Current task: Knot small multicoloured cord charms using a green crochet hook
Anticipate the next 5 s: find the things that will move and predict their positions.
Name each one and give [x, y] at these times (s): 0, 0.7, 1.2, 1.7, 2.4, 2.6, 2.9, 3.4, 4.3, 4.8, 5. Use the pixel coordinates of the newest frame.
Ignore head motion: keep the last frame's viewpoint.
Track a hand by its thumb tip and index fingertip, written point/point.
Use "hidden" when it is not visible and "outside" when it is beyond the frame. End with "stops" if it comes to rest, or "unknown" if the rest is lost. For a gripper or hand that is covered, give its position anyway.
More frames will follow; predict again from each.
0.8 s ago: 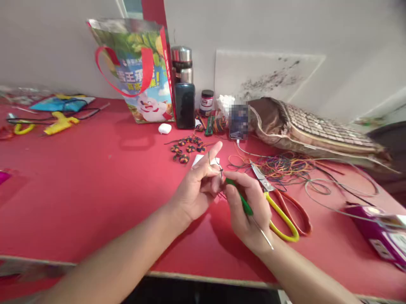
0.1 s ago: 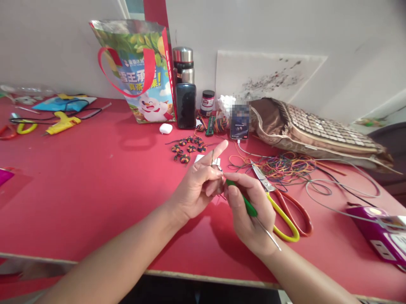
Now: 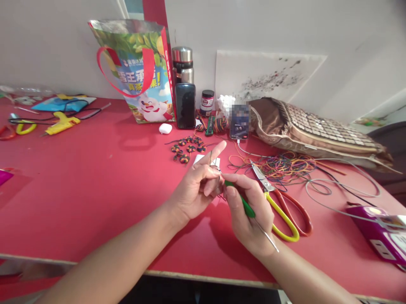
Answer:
green crochet hook: [242, 200] [246, 200] [252, 198] [264, 194] [266, 192] [268, 189] [267, 192] [267, 186] [261, 181] [252, 195] [252, 197]
multicoloured cord charm with loose ends: [219, 170] [215, 175] [211, 172] [213, 174] [216, 177] [217, 178] [217, 179] [218, 181] [224, 172] [226, 180] [225, 180]
left hand: [220, 173]/[228, 142] [213, 175]/[231, 141] [211, 174]/[230, 138] [212, 177]/[238, 151] [213, 180]/[241, 162] [214, 182]/[243, 162] [214, 182]/[241, 162] [213, 184]/[245, 166] [225, 177]/[242, 152] [229, 188]/[249, 164] [228, 190]/[250, 163]
right hand: [226, 191]/[223, 177] [229, 195]/[224, 180] [235, 193]/[228, 183] [244, 190]/[233, 184] [245, 190]/[236, 187] [252, 186]/[240, 184] [246, 188]/[237, 185] [257, 181]/[244, 182] [246, 174]/[241, 173] [227, 190]/[224, 182] [227, 191]/[221, 180]

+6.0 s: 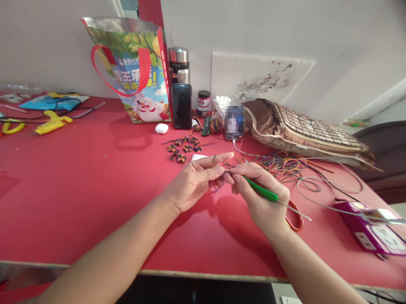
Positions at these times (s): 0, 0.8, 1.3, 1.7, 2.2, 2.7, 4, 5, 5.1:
green crochet hook: [259, 189] [256, 189] [261, 187] [262, 187] [261, 188] [260, 190] [269, 180] [269, 191] [269, 191]
left hand: [228, 167]/[234, 157] [227, 166]/[226, 154] [228, 171]/[230, 157] [231, 174]/[227, 169] [221, 158]/[230, 175] [226, 162]/[231, 172] [229, 163]/[239, 168] [234, 172]/[236, 153] [233, 173]/[236, 152]
right hand: [235, 176]/[231, 176] [238, 175]/[230, 171] [240, 173]/[233, 170] [241, 173]/[234, 170] [239, 175]/[233, 171] [239, 175]/[232, 172] [254, 168]/[250, 180] [246, 177]/[242, 183] [246, 177]/[243, 182]

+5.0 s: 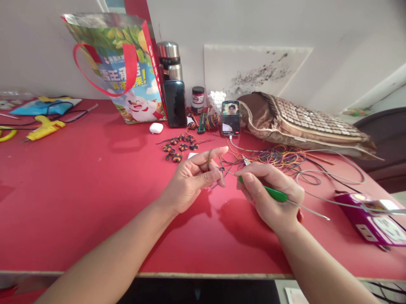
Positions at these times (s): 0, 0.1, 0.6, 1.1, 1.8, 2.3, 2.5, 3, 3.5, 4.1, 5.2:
green crochet hook: [265, 189] [264, 188] [254, 193] [248, 197] [255, 191] [263, 179] [256, 181] [249, 177] stops
left hand: [227, 171]/[229, 151] [226, 172]/[229, 150] [226, 172]/[229, 149] [227, 169]/[228, 146] [220, 167]/[226, 147] [218, 169]/[226, 154] [222, 172]/[229, 155] [218, 167]/[222, 143] [224, 172]/[228, 145] [221, 167]/[227, 140] [219, 167]/[229, 147]
right hand: [241, 175]/[237, 182] [241, 175]/[238, 181] [228, 186]/[229, 177] [226, 185]/[225, 176] [230, 179]/[228, 174] [246, 169]/[241, 175] [242, 171]/[234, 176] [237, 165]/[230, 168] [237, 175]/[230, 176] [240, 166]/[232, 168] [237, 169]/[230, 170]

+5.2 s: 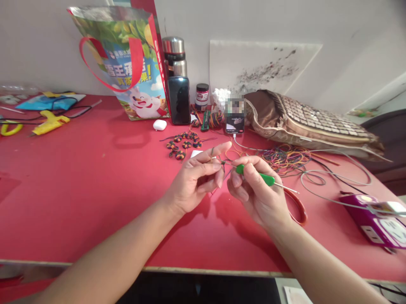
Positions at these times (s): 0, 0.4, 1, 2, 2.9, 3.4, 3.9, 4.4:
green crochet hook: [255, 176] [254, 177] [252, 178] [242, 197] [251, 195] [252, 192] [255, 193] [259, 190]
multicoloured cord charm with loose ends: [223, 163] [225, 168] [218, 164] [223, 169] [223, 167] [214, 162] [212, 164] [205, 169]
left hand: [224, 164]/[235, 145] [227, 171]/[236, 142] [223, 166]/[227, 137] [226, 166]/[226, 139] [221, 168]/[231, 141] [212, 167]/[228, 138] [208, 167]/[227, 139] [204, 168]/[225, 155]
right hand: [244, 166]/[236, 168] [245, 166]/[236, 169] [239, 165]/[232, 168] [226, 181]/[222, 173] [232, 182]/[230, 175] [234, 182]/[228, 172] [234, 183]/[228, 173] [237, 183]/[229, 178]

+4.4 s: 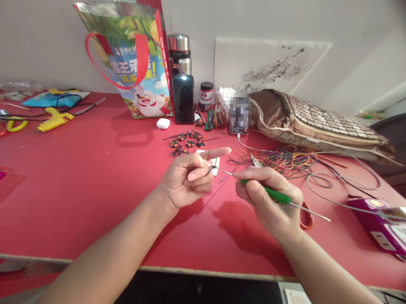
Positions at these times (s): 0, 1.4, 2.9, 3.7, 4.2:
green crochet hook: [268, 192] [259, 186] [293, 180] [278, 182] [275, 179]
multicoloured cord charm with loose ends: [211, 169] [233, 175] [248, 164] [240, 171] [238, 167]
left hand: [210, 167]/[232, 155] [238, 178]/[250, 162] [193, 129]/[192, 136] [228, 167]/[233, 182] [211, 166]/[229, 172]
right hand: [244, 184]/[236, 178] [234, 175]/[224, 171] [263, 167]/[256, 162] [249, 170]/[241, 166] [248, 168]/[240, 168]

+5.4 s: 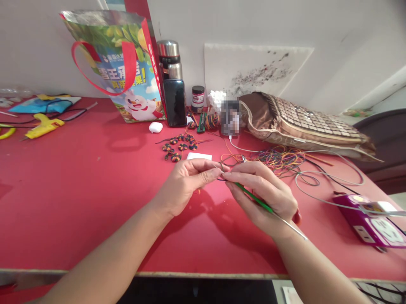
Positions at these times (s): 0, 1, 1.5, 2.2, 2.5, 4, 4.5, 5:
green crochet hook: [256, 198] [253, 195] [258, 189] [267, 187] [268, 187] [253, 190] [260, 183] [258, 178]
multicoloured cord charm with loose ends: [222, 173] [217, 172] [223, 171] [221, 174] [220, 173] [216, 167] [215, 173] [220, 166]
left hand: [229, 171]/[227, 173] [215, 174]/[228, 170] [231, 176]/[226, 161] [226, 177]/[231, 160] [224, 174]/[228, 160] [221, 166]/[222, 162] [218, 169]/[227, 167] [225, 169]/[228, 167]
right hand: [231, 184]/[220, 180] [230, 182]/[221, 179] [233, 181]/[228, 172] [241, 179]/[236, 183] [239, 177]/[235, 182] [228, 176]/[225, 174] [232, 175]/[233, 181] [237, 169]/[233, 168]

